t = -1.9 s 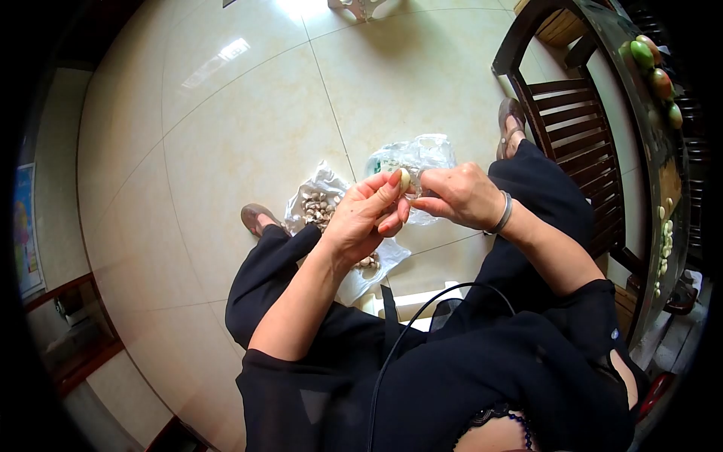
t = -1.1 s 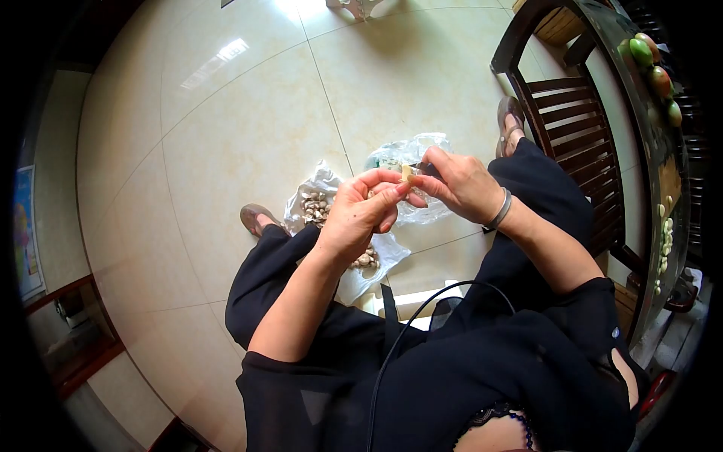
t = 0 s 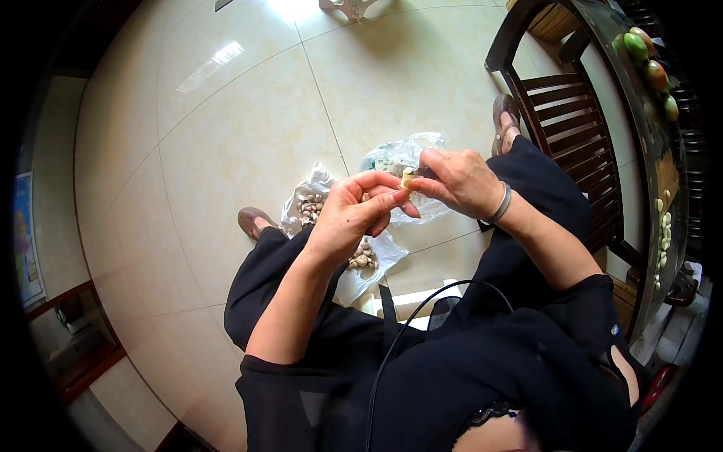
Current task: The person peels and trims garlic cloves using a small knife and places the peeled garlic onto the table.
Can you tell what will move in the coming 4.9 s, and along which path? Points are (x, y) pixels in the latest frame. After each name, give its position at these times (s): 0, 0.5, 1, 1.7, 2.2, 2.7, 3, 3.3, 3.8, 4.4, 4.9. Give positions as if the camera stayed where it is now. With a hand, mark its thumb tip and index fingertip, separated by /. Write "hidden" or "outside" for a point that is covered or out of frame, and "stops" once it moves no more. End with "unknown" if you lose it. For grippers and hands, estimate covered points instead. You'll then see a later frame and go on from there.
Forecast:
small dark-handled knife: (426, 173) (423, 175) (439, 166) (433, 166) (446, 167) (447, 169) (449, 164) (446, 166) (439, 179) (445, 172) (440, 167)
left hand: (398, 190)/(408, 185) (397, 191)/(407, 188) (397, 188)/(402, 185) (403, 188)/(402, 182) (403, 191)/(422, 186) (384, 166)/(407, 172) (395, 171)/(405, 156) (396, 176)/(404, 172) (389, 174)/(394, 170) (391, 176)/(399, 175) (379, 173)/(390, 165)
right hand: (410, 187)/(434, 172) (411, 189)/(434, 177) (413, 183)/(414, 176) (415, 177)/(413, 179) (421, 189)/(405, 171) (419, 179)/(408, 174) (421, 171)/(412, 163) (420, 176)/(414, 169) (417, 185)/(412, 180) (419, 190)/(425, 184) (421, 176)/(426, 179)

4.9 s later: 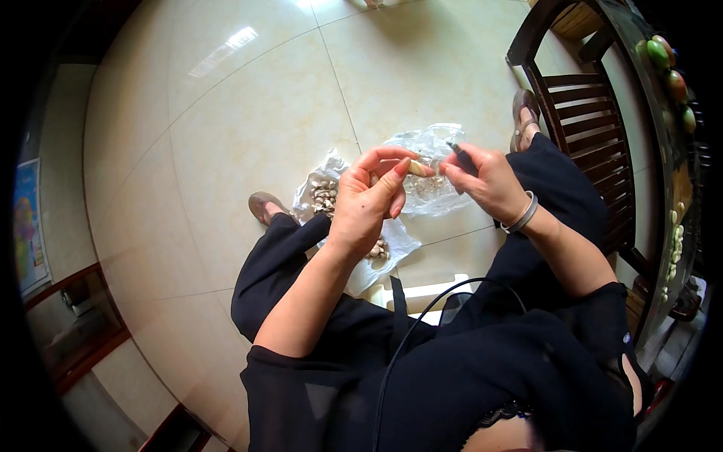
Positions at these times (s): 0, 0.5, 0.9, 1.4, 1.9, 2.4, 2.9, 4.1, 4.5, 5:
small dark-handled knife: (464, 160) (449, 170) (447, 171) (449, 177) (450, 175) (451, 178) stops
larger garlic clove: (417, 168) (413, 170) (417, 173) (421, 179) (421, 180) stops
left hand: (403, 163)/(414, 155) (404, 163)/(417, 154) (410, 167)/(431, 152) (419, 173)/(437, 158) unknown
right hand: (445, 168)/(449, 171) (437, 182)/(446, 172) (437, 182)/(445, 173) (433, 190)/(446, 172) (432, 191)/(451, 175) (431, 193)/(455, 177) stops

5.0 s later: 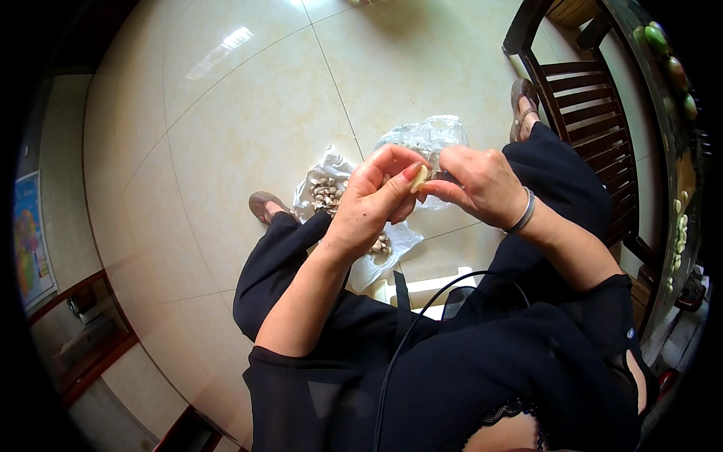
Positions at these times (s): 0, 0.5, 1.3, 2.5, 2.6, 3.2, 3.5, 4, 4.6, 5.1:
small dark-handled knife: (444, 176) (457, 157) (440, 161) (456, 157) (451, 161) (455, 157) (454, 153) (450, 146) (453, 148) (457, 153)
larger garlic clove: (419, 179) (415, 172) (421, 167) (416, 163) (416, 164) (407, 158) (411, 157) (418, 160) stops
left hand: (413, 167)/(423, 168) (408, 171)/(413, 162) (410, 168)/(414, 158) (409, 165)/(411, 158) (408, 165)/(412, 158) (396, 161)/(399, 153) (402, 161)/(403, 154) (406, 169)/(403, 160) (414, 173)/(411, 156) (418, 172)/(416, 162)
right hand: (426, 192)/(452, 171) (431, 174)/(426, 164) (433, 171)/(438, 159) (435, 167)/(439, 160) (436, 165)/(441, 159) (437, 164)/(445, 158) (430, 169)/(435, 160) (431, 160)/(428, 160) (437, 156)/(433, 155) (434, 164)/(429, 161)

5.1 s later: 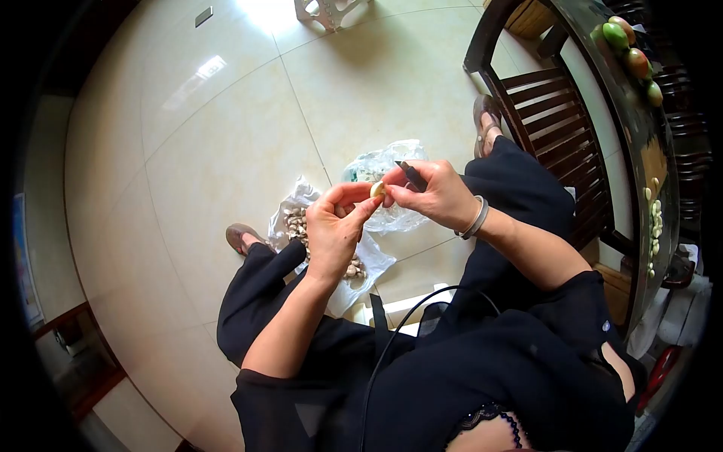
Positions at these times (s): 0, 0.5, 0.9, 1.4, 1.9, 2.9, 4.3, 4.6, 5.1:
small dark-handled knife: (412, 176) (413, 175) (393, 176) (378, 185) (380, 182) (399, 171) (402, 171) (402, 171) (399, 178)
larger garlic clove: (377, 190) (376, 191) (370, 185) (361, 186) (362, 186) (409, 189) (425, 193) (422, 190) (410, 208)
left hand: (377, 198)/(375, 189) (375, 201)/(370, 191) (366, 195)/(367, 182) (359, 193)/(360, 178) (358, 192)/(362, 179) (376, 201)/(376, 193) (374, 199)/(372, 190) (364, 199)/(366, 191) (374, 208)/(377, 198)
right hand: (391, 189)/(387, 186) (391, 190)/(384, 188) (390, 191)/(387, 173) (387, 198)/(378, 172) (391, 194)/(383, 168) (387, 181)/(389, 184) stops

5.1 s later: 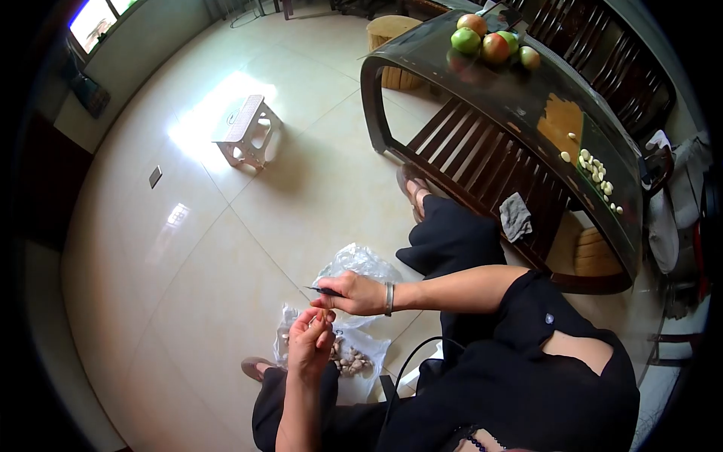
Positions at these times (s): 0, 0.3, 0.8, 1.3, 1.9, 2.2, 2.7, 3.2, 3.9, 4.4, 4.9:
small dark-handled knife: (328, 292) (335, 281) (328, 282) (332, 274) (327, 287) (338, 261) hidden hidden (328, 303) (328, 296) (328, 290)
larger garlic clove: (320, 318) (322, 306) (326, 303) (326, 301) (320, 307) hidden hidden hidden (569, 146) stops
left hand: (321, 318)/(322, 310) (314, 316)/(320, 305) (308, 315)/(317, 306) (310, 310)/(323, 308) (313, 307)/(323, 310) (309, 306)/(325, 307) (324, 314)/(329, 307) (326, 311)/(332, 307) (316, 313)/(317, 300) (310, 303)/(331, 301) (309, 303)/(320, 306)
right hand: (320, 303)/(326, 296) (320, 291)/(327, 296) (316, 297)/(314, 299) (319, 287)/(320, 293) (318, 300)/(315, 291) (322, 271)/(321, 260) (561, 121)/(565, 118) (563, 132)/(563, 130) (325, 324)/(324, 306) (327, 316)/(327, 306) (323, 307)/(315, 302)

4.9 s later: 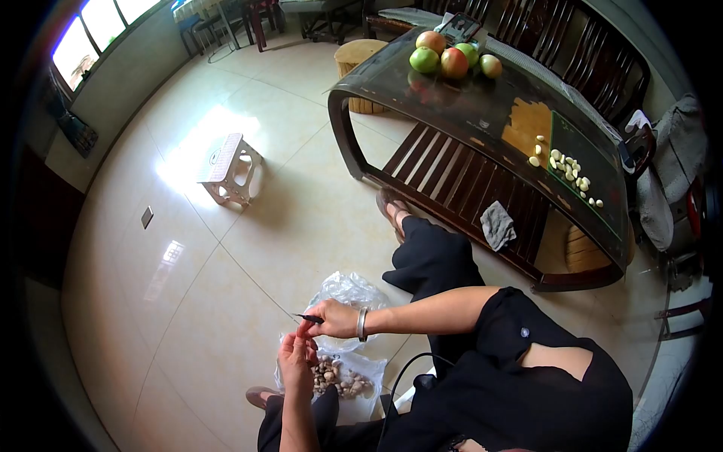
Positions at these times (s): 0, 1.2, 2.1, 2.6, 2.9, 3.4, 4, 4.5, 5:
small dark-handled knife: (312, 319) (311, 311) (310, 332) (315, 330) (316, 332) (312, 336) (335, 322) (307, 331) hidden
left hand: (296, 332)/(307, 334) (301, 337)/(300, 332) (300, 346)/(298, 336) (295, 343)/(302, 336) (295, 343)/(304, 339) (299, 342)/(309, 342) (301, 345)/(305, 351) (295, 346)/(301, 336) (296, 342)/(304, 337)
right hand: (309, 335)/(301, 331) (305, 324)/(304, 321) (307, 349)/(315, 333) (309, 347)/(319, 332) (309, 350)/(320, 332) (311, 351)/(324, 331) (312, 359)/(322, 334) (305, 342)/(321, 328) (304, 336)/(316, 326)

